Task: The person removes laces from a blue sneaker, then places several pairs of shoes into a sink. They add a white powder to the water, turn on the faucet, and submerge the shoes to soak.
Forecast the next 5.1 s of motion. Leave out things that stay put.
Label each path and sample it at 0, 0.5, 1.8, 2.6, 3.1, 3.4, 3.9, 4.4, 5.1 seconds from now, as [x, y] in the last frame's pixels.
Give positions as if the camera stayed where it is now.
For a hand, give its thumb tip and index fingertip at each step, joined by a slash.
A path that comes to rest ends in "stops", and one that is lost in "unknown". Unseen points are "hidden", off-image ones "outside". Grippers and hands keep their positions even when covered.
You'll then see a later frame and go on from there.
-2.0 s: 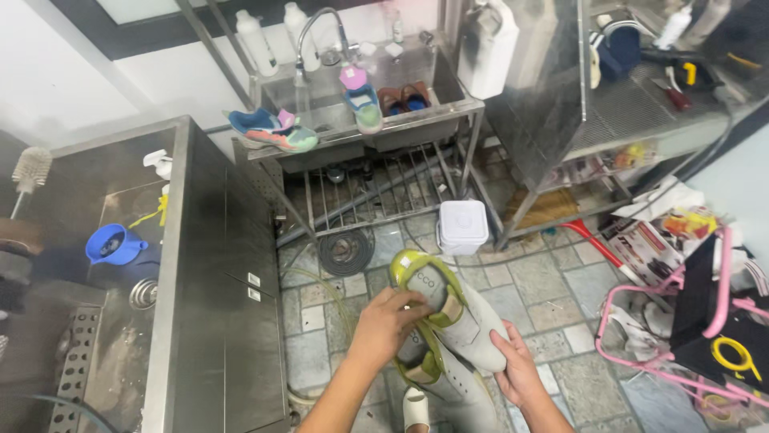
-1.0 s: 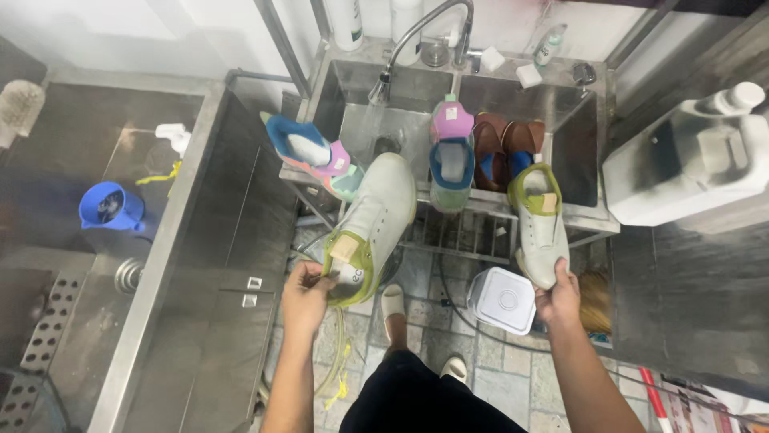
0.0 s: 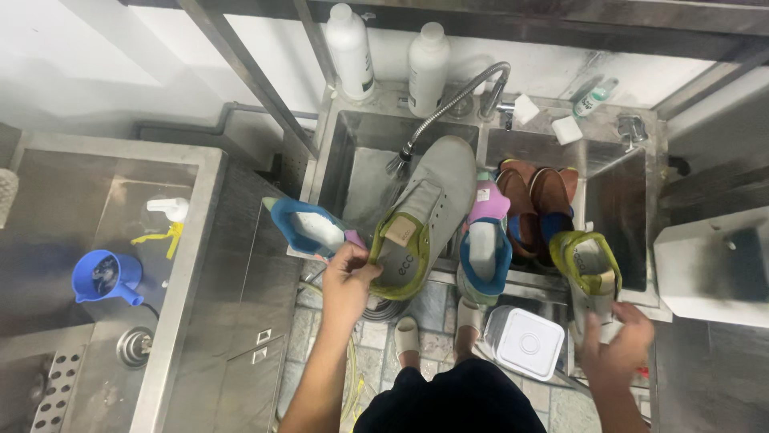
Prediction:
white sneaker with lime-green collar: [422, 216] [434, 242] [443, 227] [392, 223] [391, 242] [402, 238] [406, 241] [398, 266] [408, 257]
white sneaker with lime-green collar: [591, 283] [604, 269] stops
blue, mint and pink sneaker: [484, 241] [484, 241] [484, 241] [484, 241] [484, 241] [484, 241] [484, 241] [485, 238] [510, 189]
left hand: [375, 265]/[370, 260] [376, 298]/[375, 277] [397, 271]/[384, 253] [383, 260]/[376, 258] [383, 274]/[375, 270] [392, 267]/[386, 259] [397, 261]/[391, 256] [389, 295]/[392, 287] [407, 285]/[405, 280]
right hand: [592, 312]/[609, 307] [456, 239]/[429, 234] [474, 214]/[448, 215] [440, 194]/[450, 179] outside outside outside [490, 266]/[511, 239] [519, 206]/[513, 206]

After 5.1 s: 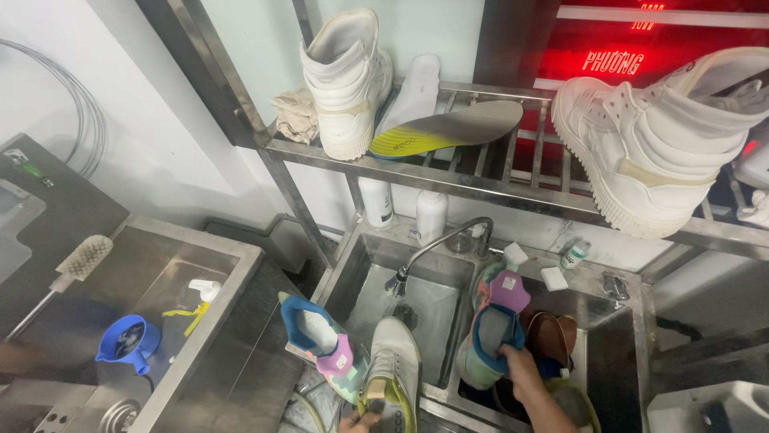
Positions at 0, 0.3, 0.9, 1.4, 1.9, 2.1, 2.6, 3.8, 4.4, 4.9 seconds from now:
white sneaker with lime-green collar: [392, 376] [388, 381] [382, 402] [398, 374] [385, 393] [387, 402] [385, 404] [478, 388] [507, 337] [538, 342]
white sneaker with lime-green collar: [574, 407] [574, 407] [574, 407] [574, 407] [574, 407] [574, 407] [574, 407] [574, 407] [573, 422] [579, 353]
blue, mint and pink sneaker: [493, 327] [507, 313] [507, 287] [505, 292] [499, 301] [495, 323] [501, 337] [490, 335] stops
left hand: [384, 406]/[385, 401] [383, 414]/[386, 406] outside/[373, 415] [382, 410]/[384, 384] [368, 425]/[374, 404] [367, 425]/[375, 408] [360, 427]/[369, 415] outside/[417, 403] [502, 357]/[489, 344] [493, 363]/[492, 334]
right hand: [499, 345]/[497, 345] [517, 330]/[514, 327] [505, 300]/[520, 305] [498, 305]/[507, 306] [488, 316]/[501, 307] [493, 337]/[504, 331] [511, 342]/[518, 332] [513, 366]/[509, 361] outside/[594, 403] [575, 363]/[599, 330]

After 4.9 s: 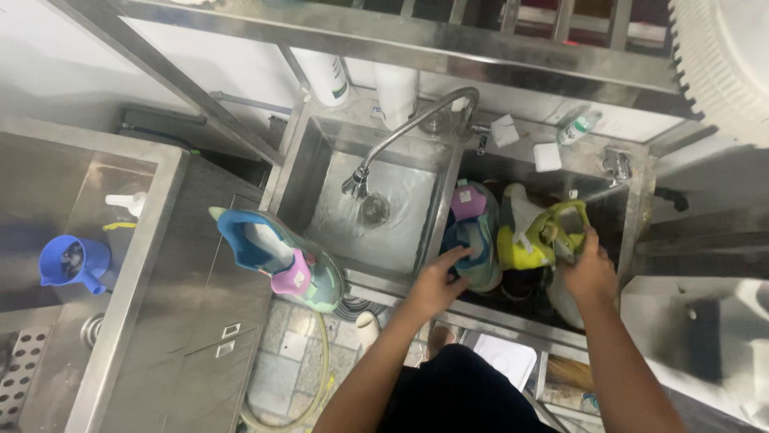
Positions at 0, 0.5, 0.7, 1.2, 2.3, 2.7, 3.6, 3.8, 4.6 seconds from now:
white square tub lid: [505, 360] [505, 360] [505, 360] [505, 360] [522, 365] [537, 382] [538, 393] [537, 392] [535, 384]
left hand: [467, 280]/[469, 248] [395, 315]/[400, 300] [402, 325]/[409, 316] [462, 363]/[462, 360] [504, 352]/[505, 349] [505, 365]/[517, 360] [500, 370]/[507, 363] [498, 372]/[505, 364] [489, 381]/[490, 376]
right hand: [558, 262]/[593, 226] [570, 335]/[586, 322] [561, 405]/[575, 399] outside [539, 403]/[534, 400] [540, 417]/[532, 412] [533, 428]/[527, 419] [532, 427]/[528, 420] [532, 419]/[528, 411]

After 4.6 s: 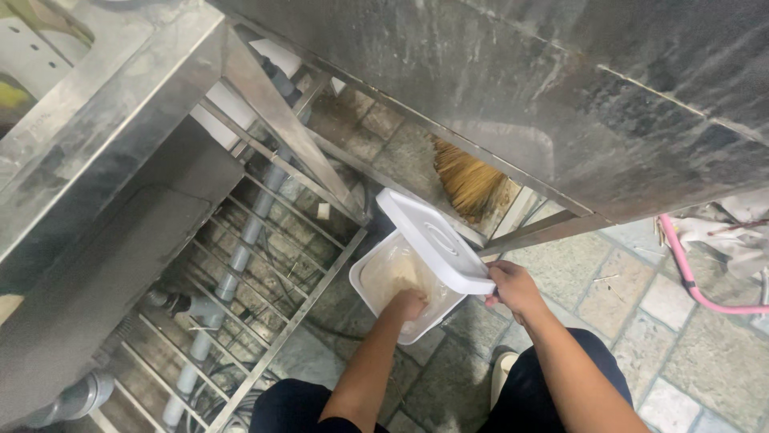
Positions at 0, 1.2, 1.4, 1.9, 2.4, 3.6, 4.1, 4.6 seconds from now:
white square tub lid: [436, 241] [433, 231] [425, 252] [400, 285] [337, 337] hidden hidden hidden
clump of white powder: hidden [395, 278] [375, 279] [306, 305] outside outside hidden hidden
left hand: [433, 301]/[431, 294] [402, 257]/[404, 266] [375, 254]/[381, 266] [300, 271]/[309, 287] outside outside outside outside
right hand: [491, 270]/[482, 270] [481, 265]/[475, 265] [479, 269]/[486, 261] [443, 286]/[458, 257] outside/[292, 406] outside outside outside

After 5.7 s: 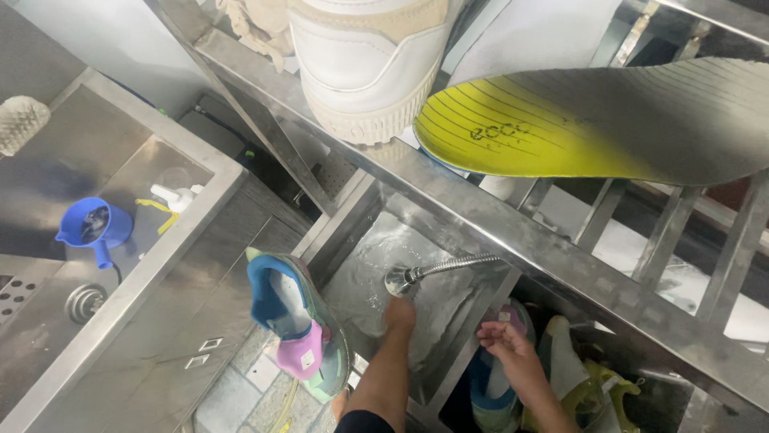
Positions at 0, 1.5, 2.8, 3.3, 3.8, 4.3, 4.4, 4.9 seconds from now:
left hand: [408, 294]/[402, 292] [410, 294]/[403, 288] [416, 295]/[408, 294] [405, 276]/[404, 273] [391, 278]/[377, 270] [402, 316]/[388, 315] [423, 318]/[413, 316] [402, 308]/[391, 308]
right hand: [491, 343]/[483, 327] [470, 342]/[460, 326] [470, 342]/[461, 328] [472, 343]/[462, 327] [476, 342]/[466, 325] [481, 343]/[469, 323] [482, 344]/[470, 325] [487, 344]/[475, 325]

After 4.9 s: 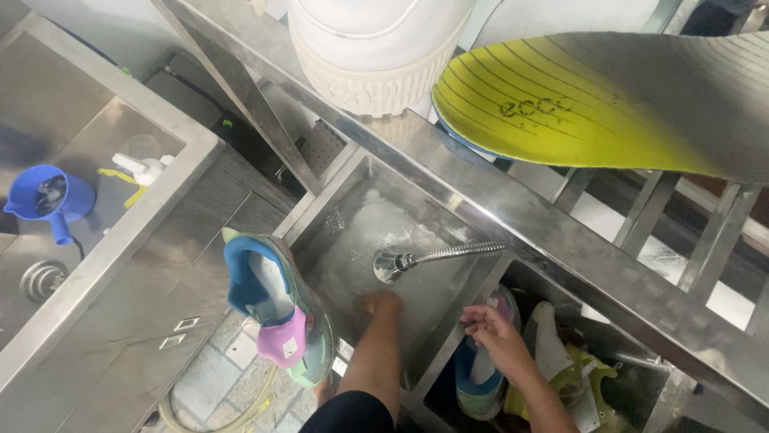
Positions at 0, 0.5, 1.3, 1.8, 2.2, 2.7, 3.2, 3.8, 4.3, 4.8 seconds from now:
blue, mint and pink sneaker: [278, 308] [278, 308] [278, 308] [278, 308] [278, 308] [278, 308] [278, 308] [338, 317] [385, 253] [366, 260]
left hand: [389, 292]/[377, 291] [382, 287]/[371, 286] [414, 275]/[412, 272] [425, 322]/[418, 320] [376, 273]/[369, 272] [417, 270]/[414, 268] [348, 245]/[348, 240] [296, 269]/[292, 243] [274, 307]/[276, 287] [272, 337]/[273, 321]
right hand: [477, 333]/[465, 313] [479, 335]/[467, 317] [466, 334]/[455, 314] [458, 330]/[446, 312] [465, 337]/[455, 318] [467, 335]/[457, 315] [326, 364]/[339, 333] [388, 327]/[413, 305] [424, 284]/[433, 257] [411, 282]/[410, 275]

